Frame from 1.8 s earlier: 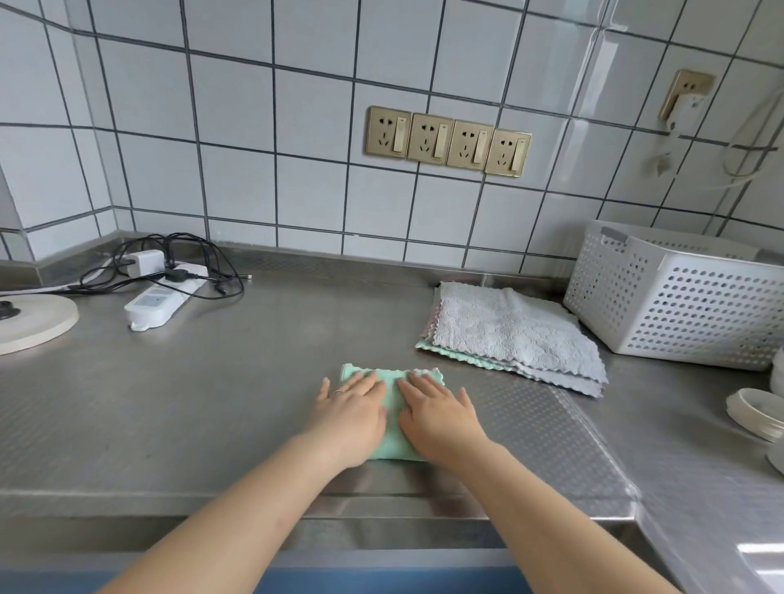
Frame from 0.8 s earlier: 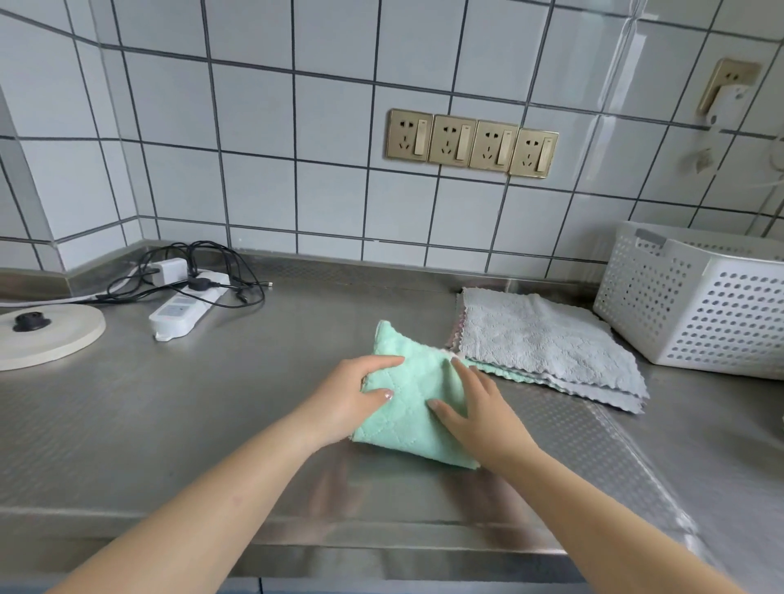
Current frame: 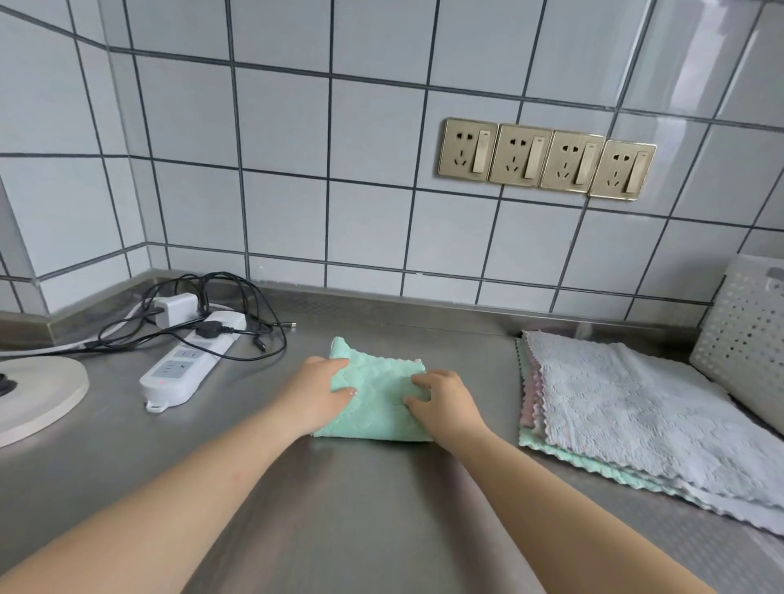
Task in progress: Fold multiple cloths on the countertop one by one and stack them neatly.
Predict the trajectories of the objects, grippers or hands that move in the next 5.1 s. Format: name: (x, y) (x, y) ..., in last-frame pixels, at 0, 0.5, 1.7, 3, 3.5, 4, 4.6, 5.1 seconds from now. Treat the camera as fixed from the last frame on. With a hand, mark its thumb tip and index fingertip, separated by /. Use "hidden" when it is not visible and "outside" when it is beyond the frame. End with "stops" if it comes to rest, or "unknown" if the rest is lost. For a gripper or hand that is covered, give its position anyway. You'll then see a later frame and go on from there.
green and pink cloth: (375, 396) (392, 403) (375, 402) stops
purple and gray cloth: (649, 410) (649, 410) (647, 404) outside outside (602, 592) outside outside
left hand: (355, 382)/(347, 352) (399, 374)/(397, 346) (627, 440)/(622, 429) outside (471, 585)/(480, 536) (460, 510)/(464, 469) (617, 587)/(601, 531) outside/(539, 518)
right hand: (408, 395)/(414, 372) (452, 386)/(450, 363) (703, 445)/(688, 447) outside outside (741, 553)/outside outside/(592, 531) outside/(674, 540)

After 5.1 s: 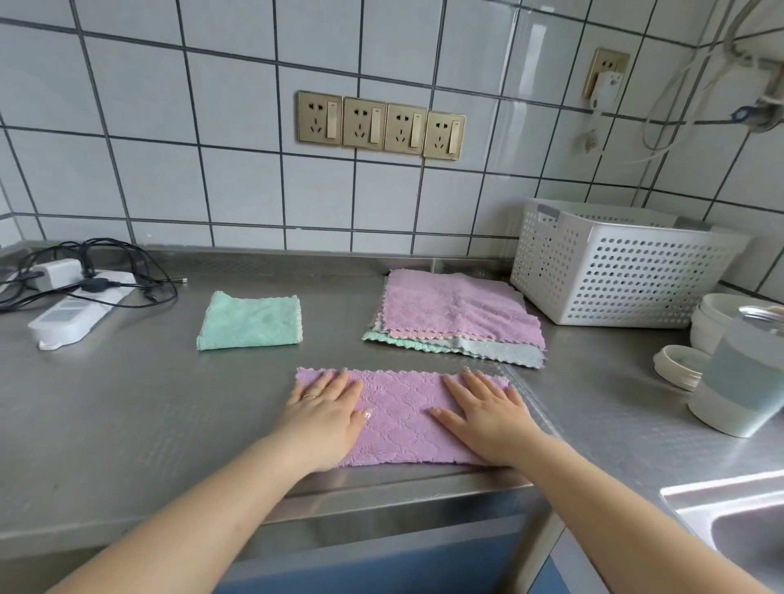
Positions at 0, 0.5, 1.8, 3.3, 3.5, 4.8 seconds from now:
purple and gray cloth: (407, 418) (394, 413) (381, 488) (373, 405) (373, 406) (373, 398)
left hand: (364, 403)/(360, 370) (424, 463)/(420, 463) (291, 523)/(365, 488) (324, 370)/(314, 339) (324, 363)/(330, 364) (333, 353)/(343, 345)
right hand: (432, 406)/(444, 371) (409, 385)/(393, 385) (471, 531)/(420, 476) (415, 365)/(420, 359) (405, 370)/(420, 361) (405, 355)/(408, 354)

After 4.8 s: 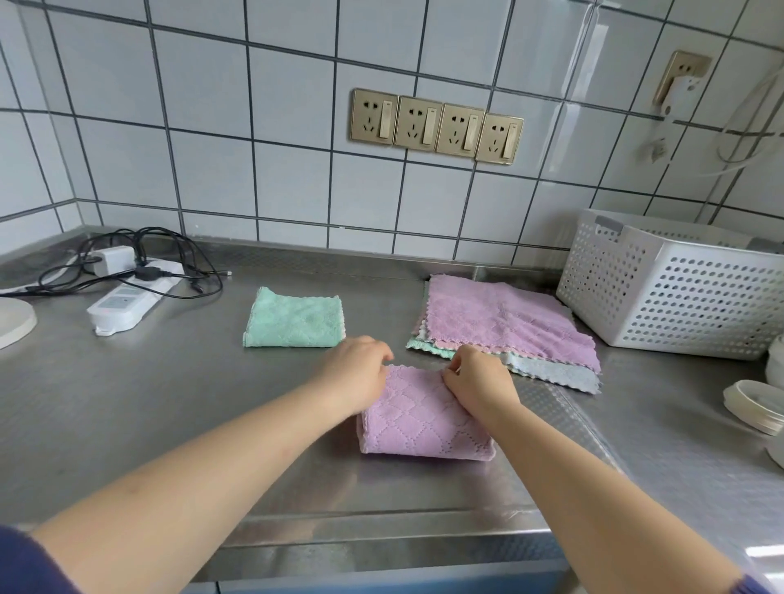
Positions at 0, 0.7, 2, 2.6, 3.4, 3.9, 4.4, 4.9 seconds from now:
purple and gray cloth: (420, 413) (411, 420) (306, 305) (296, 314) (304, 313) (296, 313) stops
purple and gray cloth: (505, 318) (505, 318) (505, 318) (505, 318) (505, 318) (505, 318) (502, 315) (498, 291)
left hand: (381, 361)/(389, 353) (389, 400)/(379, 364) (275, 301)/(278, 272) (271, 313)/(271, 292) (292, 300)/(301, 289) (419, 313)/(428, 310) (471, 334)/(473, 335) (441, 283)/(455, 283)
right hand: (452, 368)/(454, 367) (428, 396)/(437, 371) (334, 300)/(340, 287) (327, 312)/(328, 301) (314, 302)/(320, 287) (456, 320)/(446, 313) (520, 342)/(514, 340) (571, 307)/(558, 305)

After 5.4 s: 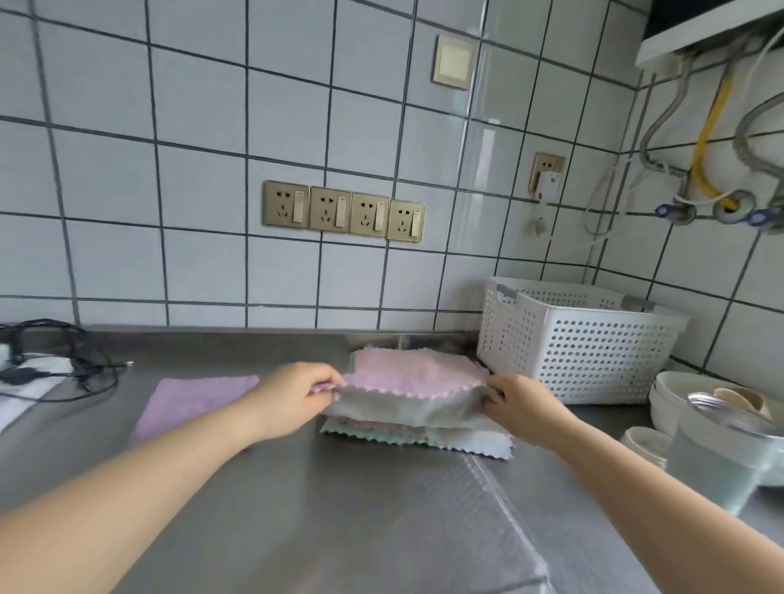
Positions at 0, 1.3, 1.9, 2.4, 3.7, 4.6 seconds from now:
purple and gray cloth: (410, 389) (377, 524) (369, 526) (376, 526) outside (339, 502)
left hand: (337, 391)/(347, 393) (282, 475)/(257, 483) (352, 510)/(357, 471) (324, 520)/(307, 469) (248, 583)/(259, 575) (291, 520)/(279, 540)
right hand: (486, 397)/(497, 408) (464, 476)/(484, 490) (353, 515)/(357, 481) (410, 518)/(431, 474) (380, 552)/(387, 543) (384, 508)/(404, 542)

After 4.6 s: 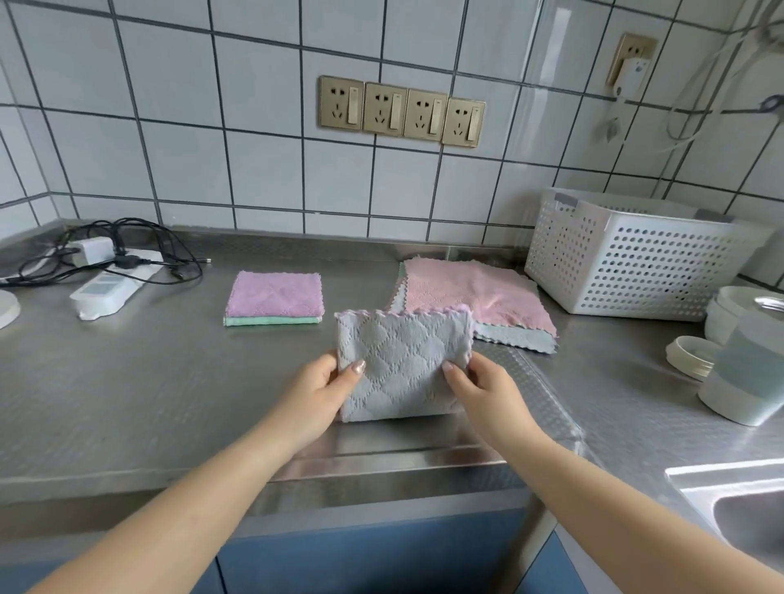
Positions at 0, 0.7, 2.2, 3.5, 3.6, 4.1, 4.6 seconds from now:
purple and gray cloth: (403, 364) (394, 370) (387, 365) (276, 281) (275, 283) (279, 294) (283, 292)
left hand: (371, 361)/(359, 381) (369, 365)/(362, 337) (366, 339)/(364, 310) (250, 286)/(254, 268) (248, 290)/(252, 271) (273, 276)/(282, 272) (269, 281)/(268, 266)
right hand: (444, 365)/(462, 389) (438, 352)/(439, 357) (393, 363)/(402, 336) (303, 286)/(310, 277) (302, 287)/(310, 278) (282, 274)/(278, 266) (295, 274)/(301, 261)

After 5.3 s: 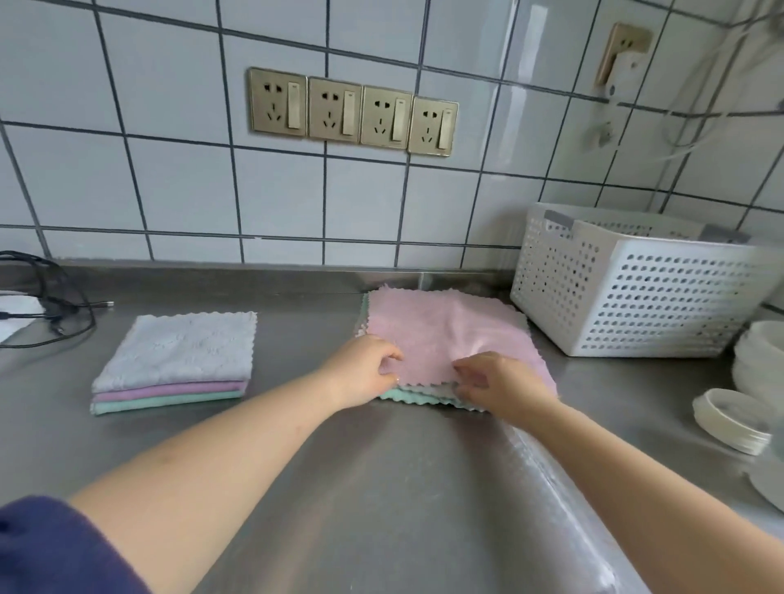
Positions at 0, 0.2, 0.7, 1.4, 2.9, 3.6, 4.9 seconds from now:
green and pink cloth: (450, 334) (452, 334) (447, 330) (449, 338) (405, 496) (413, 500) (388, 502)
left hand: (392, 371)/(401, 354) (410, 377)/(413, 358) (398, 358)/(408, 358) (357, 317)/(371, 312) (269, 460)/(234, 468) (349, 489)/(361, 446) outside
right hand: (460, 384)/(454, 361) (468, 375)/(461, 368) (485, 359)/(488, 379) (538, 335)/(536, 334) (493, 436)/(503, 445) (358, 491)/(356, 449) (409, 450)/(394, 453)

